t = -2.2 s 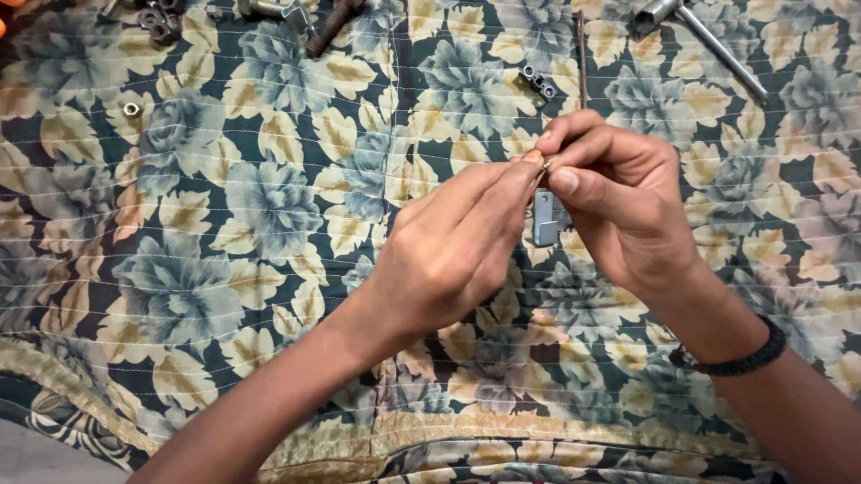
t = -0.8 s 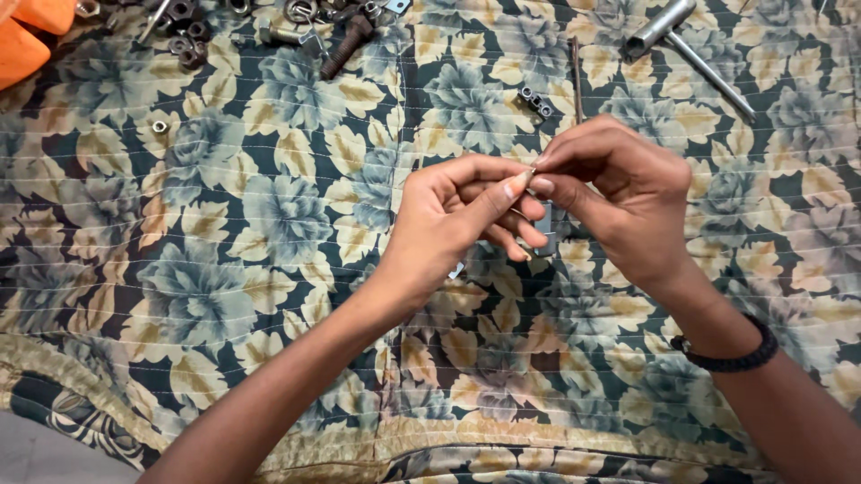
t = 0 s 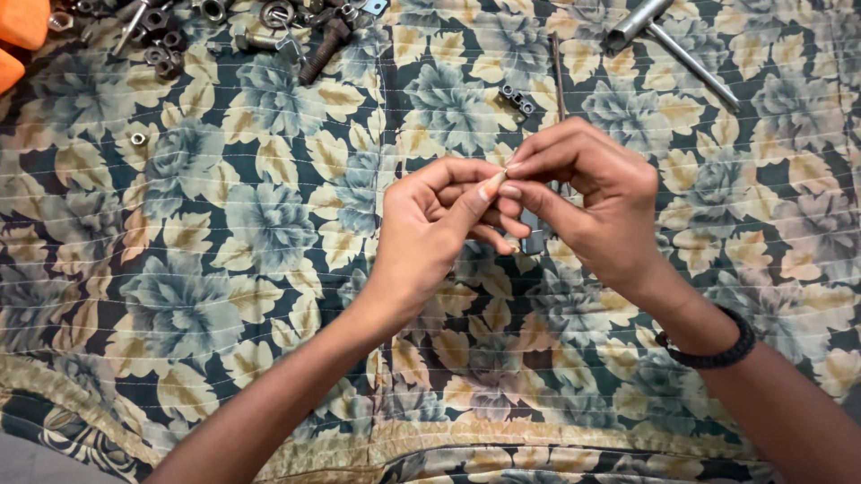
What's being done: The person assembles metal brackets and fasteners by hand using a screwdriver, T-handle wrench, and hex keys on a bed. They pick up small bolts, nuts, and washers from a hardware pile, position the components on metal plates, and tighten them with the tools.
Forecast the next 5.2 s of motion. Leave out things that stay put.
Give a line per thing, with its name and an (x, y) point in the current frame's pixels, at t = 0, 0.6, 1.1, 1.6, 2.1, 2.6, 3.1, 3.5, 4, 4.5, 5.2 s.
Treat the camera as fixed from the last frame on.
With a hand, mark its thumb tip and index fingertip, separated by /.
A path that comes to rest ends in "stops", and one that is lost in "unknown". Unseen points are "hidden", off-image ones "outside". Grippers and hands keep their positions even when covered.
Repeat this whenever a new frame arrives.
small silver screw: (504, 172) (501, 172) (518, 173) (463, 149) (406, 124) (437, 147) (475, 181) (509, 202) hidden hidden hidden
left hand: (487, 182)/(507, 177) (489, 184)/(503, 175) (497, 187)/(504, 165) (482, 180)/(491, 137) (381, 106)/(377, 93) (407, 127)/(405, 139) (461, 157)/(467, 154) (506, 187)/(520, 166) (512, 213)/(518, 184) stops
right hand: (515, 179)/(517, 168) (511, 183)/(510, 172) (518, 190)/(518, 180) (530, 177)/(525, 156) (794, 14)/(794, 22) outside (831, 13)/(829, 5) (822, 12)/(819, 3) (525, 213)/(520, 191) (535, 205)/(519, 192) (542, 200)/(513, 196)

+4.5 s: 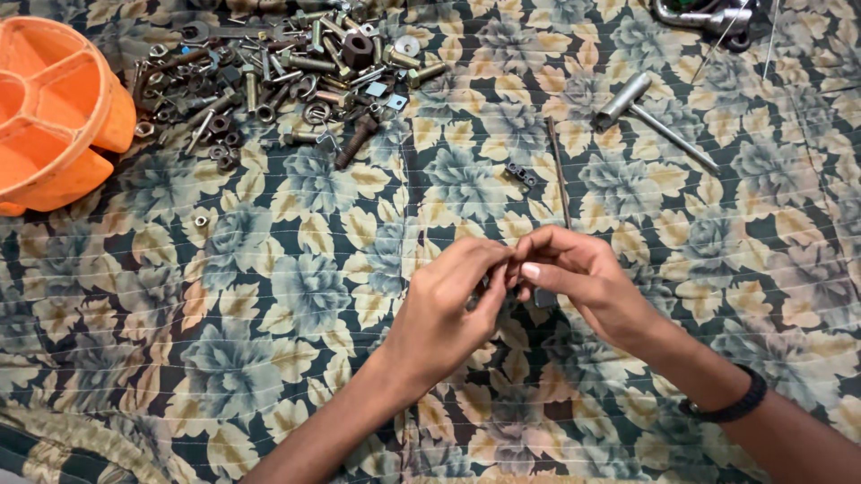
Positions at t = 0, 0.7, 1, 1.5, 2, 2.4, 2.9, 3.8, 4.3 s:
small silver screw: hidden hidden hidden (419, 199) (431, 213) hidden hidden hidden (320, 230)
long thin brown metal rod: (560, 175) (560, 175) (560, 175) (560, 175) (560, 175) (560, 175) (556, 182) (568, 179) (591, 146)
left hand: (505, 277)/(511, 252) (504, 274)/(509, 253) (493, 261)/(496, 238) (414, 205)/(417, 182) (418, 208)/(431, 188) (322, 177)/(302, 153) (365, 183)/(364, 179) (394, 200)/(388, 184) (506, 203)/(517, 162)
right hand: (531, 271)/(517, 261) (536, 267)/(512, 266) (539, 267)/(510, 254) (593, 254)/(505, 216) (577, 231)/(518, 201) (606, 179)/(601, 144) (550, 228)/(560, 189) (599, 209)/(603, 202) (609, 191)/(596, 194)

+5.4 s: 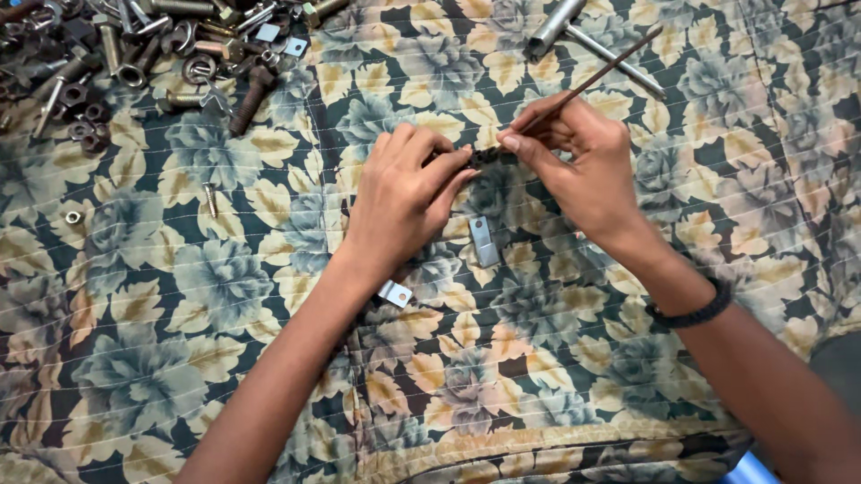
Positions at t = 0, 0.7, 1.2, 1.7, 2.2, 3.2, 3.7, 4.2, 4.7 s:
long thin brown metal rod: (579, 90) (579, 78) (580, 87) (548, 92) (527, 71) hidden hidden hidden (553, 31)
small black block with holes: (482, 156) (465, 138) (477, 148) (467, 149) (431, 119) (402, 86) stops
left hand: (473, 178)/(465, 156) (455, 153)/(440, 134) (463, 166)/(461, 142) (459, 169)/(460, 138) (427, 132)/(421, 116) (348, 121)/(348, 80) (342, 127)/(349, 88) (327, 110)/(329, 78) (329, 107)/(335, 80)
right hand: (512, 139)/(518, 124) (520, 124)/(531, 107) (510, 121)/(511, 108) (492, 129)/(494, 120) (497, 124)/(491, 122) (505, 170)/(488, 209) (517, 133)/(505, 172) (478, 165)/(476, 206) (509, 149)/(497, 195)

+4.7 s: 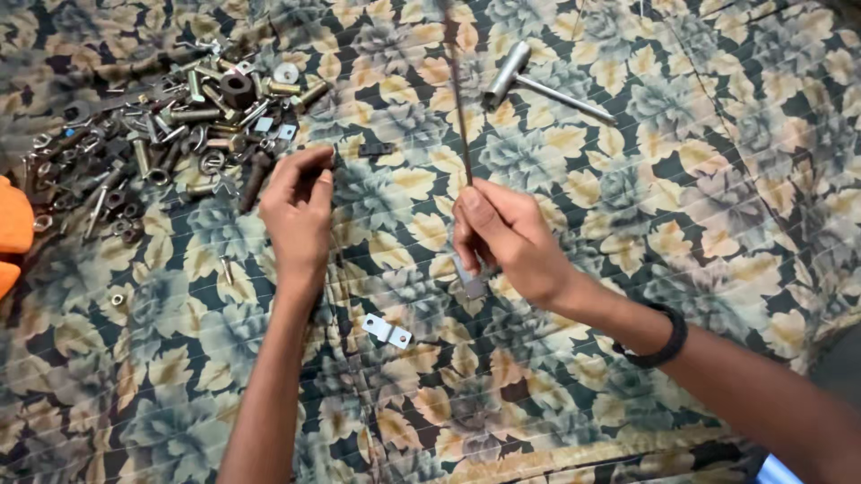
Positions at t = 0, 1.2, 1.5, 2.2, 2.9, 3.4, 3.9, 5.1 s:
long thin brown metal rod: (460, 108) (356, 33) stops
small black block with holes: (377, 149) (377, 149) (377, 149) (377, 149) (422, 163) (423, 166) (417, 170) (417, 170)
yellow screwdriver: hidden hidden hidden (464, 98) (448, 111) (430, 120) (413, 129) (385, 126)
left hand: (325, 175)/(327, 152) (380, 177)/(389, 149) (392, 167)/(384, 142) (414, 182)/(405, 151) (418, 178)/(414, 157) (425, 178)/(415, 148) (420, 168)/(416, 156) (410, 152)/(411, 142)
right hand: (470, 192)/(469, 232) outside unknown

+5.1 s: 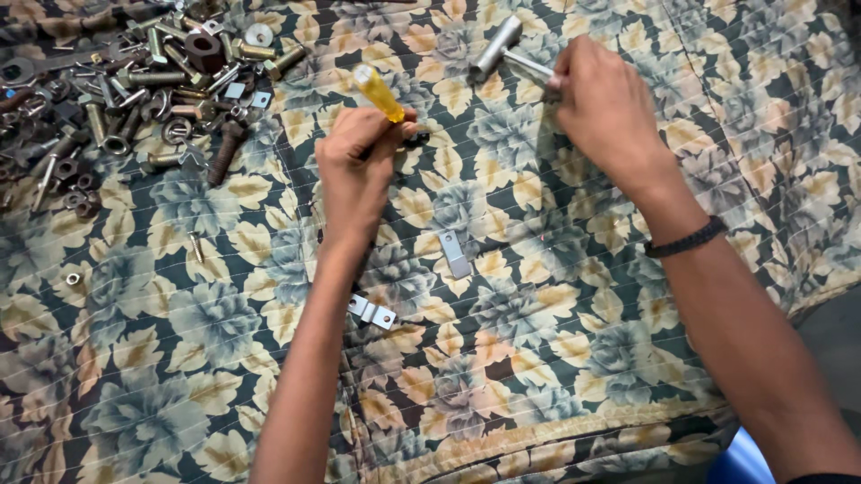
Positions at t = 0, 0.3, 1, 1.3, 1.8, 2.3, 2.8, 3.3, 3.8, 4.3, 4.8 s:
small silver screw: (196, 247) (196, 247) (196, 247) (196, 247) (196, 247) (196, 247) (196, 247) (196, 247) (196, 247) (208, 239) (396, 197)
yellow screwdriver: (385, 100) (400, 93) (385, 95) (385, 96) (401, 95) (407, 98) (419, 113) (323, 79) (355, 104) (367, 120) (367, 120)
silver T-handle socket wrench: (530, 66) (531, 67) (531, 69) (531, 69) (530, 68) outside (541, 3) (548, 58) (539, 83) stops
left hand: (411, 127)/(412, 117) (409, 126)/(410, 109) (416, 132)/(415, 117) (416, 133)/(414, 117) (414, 134)/(419, 119) (409, 139)/(414, 132) (418, 147)/(423, 134) (365, 118)/(358, 110) (356, 135)/(339, 131) (208, 252)/(191, 229) (377, 189)/(382, 166)
right hand: (560, 82)/(566, 71) (543, 85)/(560, 72) (550, 83)/(559, 74) (550, 84)/(559, 74) (542, 76)/(555, 72) outside outside (561, 71)/(575, 43) (472, 168)/(468, 150) (476, 170)/(470, 150) (432, 239)/(420, 209)

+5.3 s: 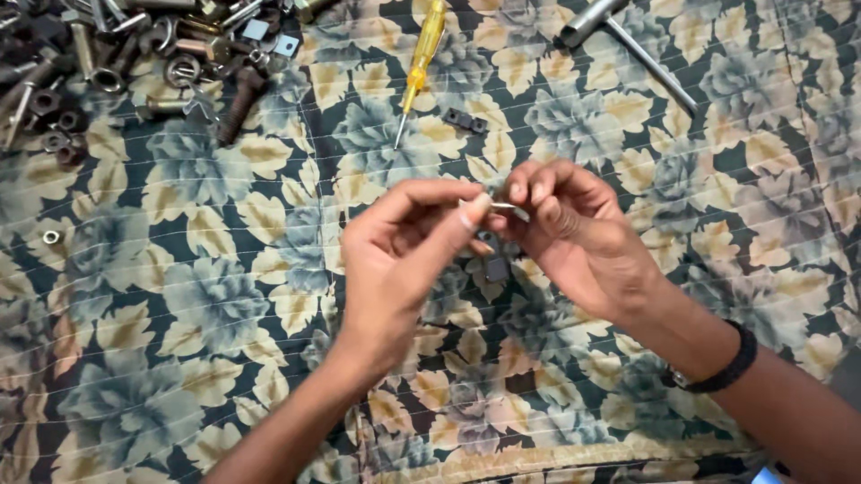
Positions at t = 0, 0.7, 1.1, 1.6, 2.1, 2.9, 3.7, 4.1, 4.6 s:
small silver screw: (503, 207) (513, 213) (517, 218) (521, 217) (518, 220) (516, 220) (520, 221) (518, 218) (516, 215)
left hand: (466, 216)/(473, 193) (501, 242)/(488, 236) (505, 244)/(483, 247) (510, 241)/(500, 230) (511, 248)/(490, 253) (507, 250)/(491, 254) (509, 254)/(495, 261) (507, 253)/(492, 253) (507, 252)/(490, 251)
right hand: (554, 207)/(544, 202) (551, 213)/(548, 205) (549, 215)/(550, 207) (544, 220)/(549, 210) stops

